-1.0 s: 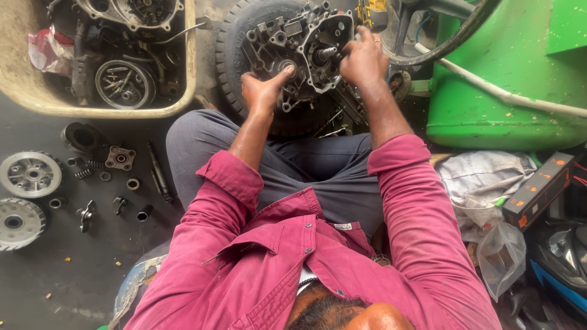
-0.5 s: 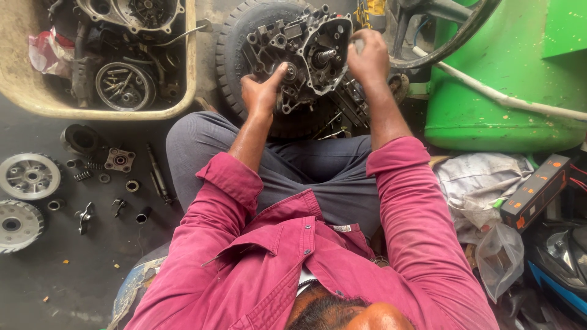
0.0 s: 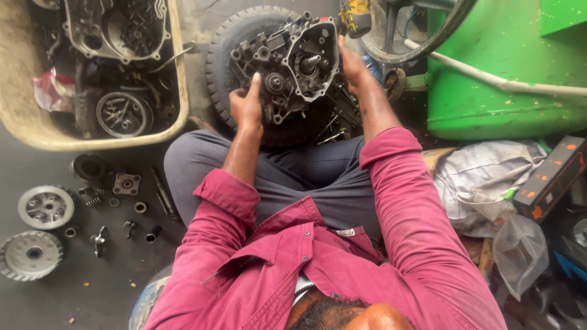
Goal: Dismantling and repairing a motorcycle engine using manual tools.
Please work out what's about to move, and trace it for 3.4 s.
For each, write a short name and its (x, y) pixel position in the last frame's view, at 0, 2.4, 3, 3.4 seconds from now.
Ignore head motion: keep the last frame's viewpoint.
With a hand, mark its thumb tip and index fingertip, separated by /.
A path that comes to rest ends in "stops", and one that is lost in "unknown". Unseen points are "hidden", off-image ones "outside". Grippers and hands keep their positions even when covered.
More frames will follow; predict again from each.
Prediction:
grey metal engine crankcase: (288, 66) (264, 54) (270, 63) (292, 63)
left hand: (258, 76)/(245, 89) (228, 77)/(234, 80) (233, 81)/(238, 84) (232, 81)/(236, 83)

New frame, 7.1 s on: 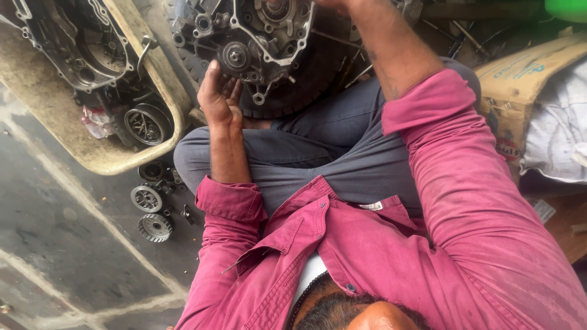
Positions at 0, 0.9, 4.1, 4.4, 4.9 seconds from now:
grey metal engine crankcase: (244, 32) (242, 34) (251, 39) (260, 38) (263, 39)
left hand: (211, 66)/(220, 61) (209, 66)/(219, 62) (231, 57)/(244, 77) (219, 57)/(235, 84) (214, 59)/(218, 57)

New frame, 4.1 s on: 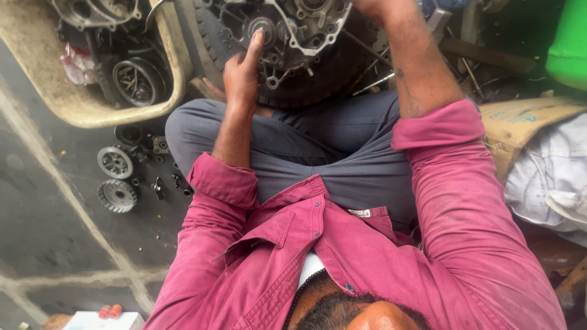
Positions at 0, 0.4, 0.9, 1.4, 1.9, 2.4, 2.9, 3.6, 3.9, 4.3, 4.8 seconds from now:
grey metal engine crankcase: (280, 23) (287, 24) (289, 26) (295, 24) (299, 23) (300, 20) (298, 19) (292, 15) (291, 17) (299, 24) (303, 38)
left hand: (258, 36)/(262, 59) (244, 33)/(251, 65) (237, 34)/(239, 34) (237, 27)/(236, 28) (252, 15)/(233, 33) (259, 17)/(234, 30) (257, 18)/(233, 29) (246, 10)/(228, 15) (248, 10)/(214, 16) (216, 2)/(225, 23) (198, 21)/(220, 35)

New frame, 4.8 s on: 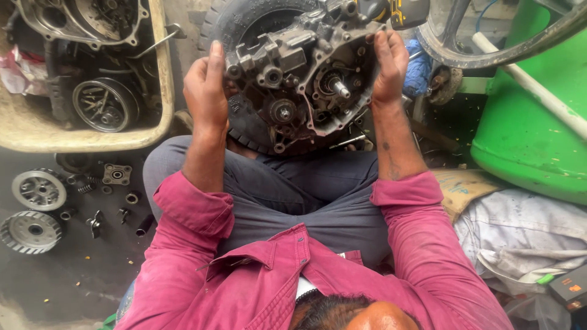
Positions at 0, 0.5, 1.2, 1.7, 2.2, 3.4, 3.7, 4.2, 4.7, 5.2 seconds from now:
left hand: (214, 47)/(228, 63) (214, 53)/(224, 68) (225, 54)/(225, 64) (242, 49)/(235, 65) (240, 46)/(233, 63) (241, 45)/(235, 62) (239, 45)/(233, 60) (252, 43)/(223, 56) (242, 45)/(223, 55) (234, 44)/(230, 58)
right hand: (381, 34)/(373, 40) (419, 44)/(391, 55) (389, 26)/(371, 31) (345, 27)/(351, 20) (312, 12)/(327, 21) outside/(321, 15) (304, 3)/(331, 22) (370, 58)/(365, 57) (374, 43)/(360, 37) (374, 30)/(355, 23)

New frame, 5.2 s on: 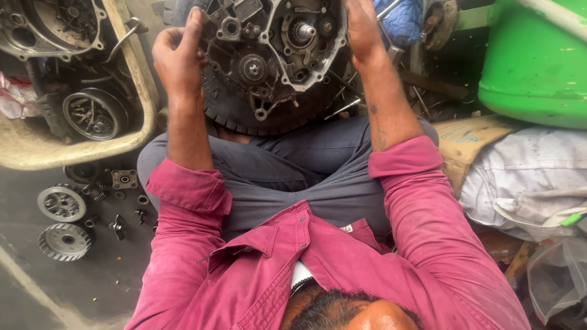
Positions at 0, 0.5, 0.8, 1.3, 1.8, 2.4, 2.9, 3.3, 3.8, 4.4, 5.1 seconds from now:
grey metal engine crankcase: (273, 44) (275, 50) (276, 53) (276, 45) (260, 40) (256, 43) (258, 46) (259, 51) stops
short-handled sledge hammer: (431, 84) (431, 84) (431, 84) (431, 84) (413, 79) (400, 75) (381, 67) (354, 70) (317, 71) (324, 64) (312, 72)
left hand: (194, 15)/(193, 32) (196, 24)/(195, 37) (199, 24)/(197, 35) (196, 14)/(197, 31) (179, 8)/(185, 29) (179, 16)/(179, 36) (192, 22)/(183, 43) (198, 25)/(187, 45) stops
right hand: outside outside outside outside (379, 10)/(392, 7) (385, 88)/(396, 72) (380, 79)/(394, 71) (349, 79)/(373, 50) (320, 78)/(329, 56) (324, 72)/(333, 52) (319, 76)/(338, 49)

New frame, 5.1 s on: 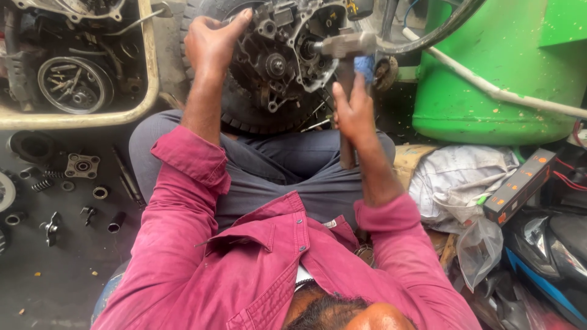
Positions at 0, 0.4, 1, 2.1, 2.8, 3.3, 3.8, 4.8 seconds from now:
short-handled sledge hammer: (347, 75) (377, 67) (351, 72) (354, 66) (366, 63) (349, 69) (309, 89) (339, 66)
left hand: (247, 13)/(217, 27) (245, 15)/(216, 28) (247, 19)/(217, 30) (247, 16)/(219, 31) (247, 18)/(219, 32) (245, 17)/(219, 30) (245, 17)/(225, 30) (253, 27)/(212, 29)
right hand: (342, 82)/(359, 65) (357, 77)/(370, 60) (344, 81)/(359, 64) (342, 76)/(349, 63) (353, 72)/(357, 59) (340, 79)/(349, 63) (303, 103)/(317, 78) (335, 72)/(351, 52)

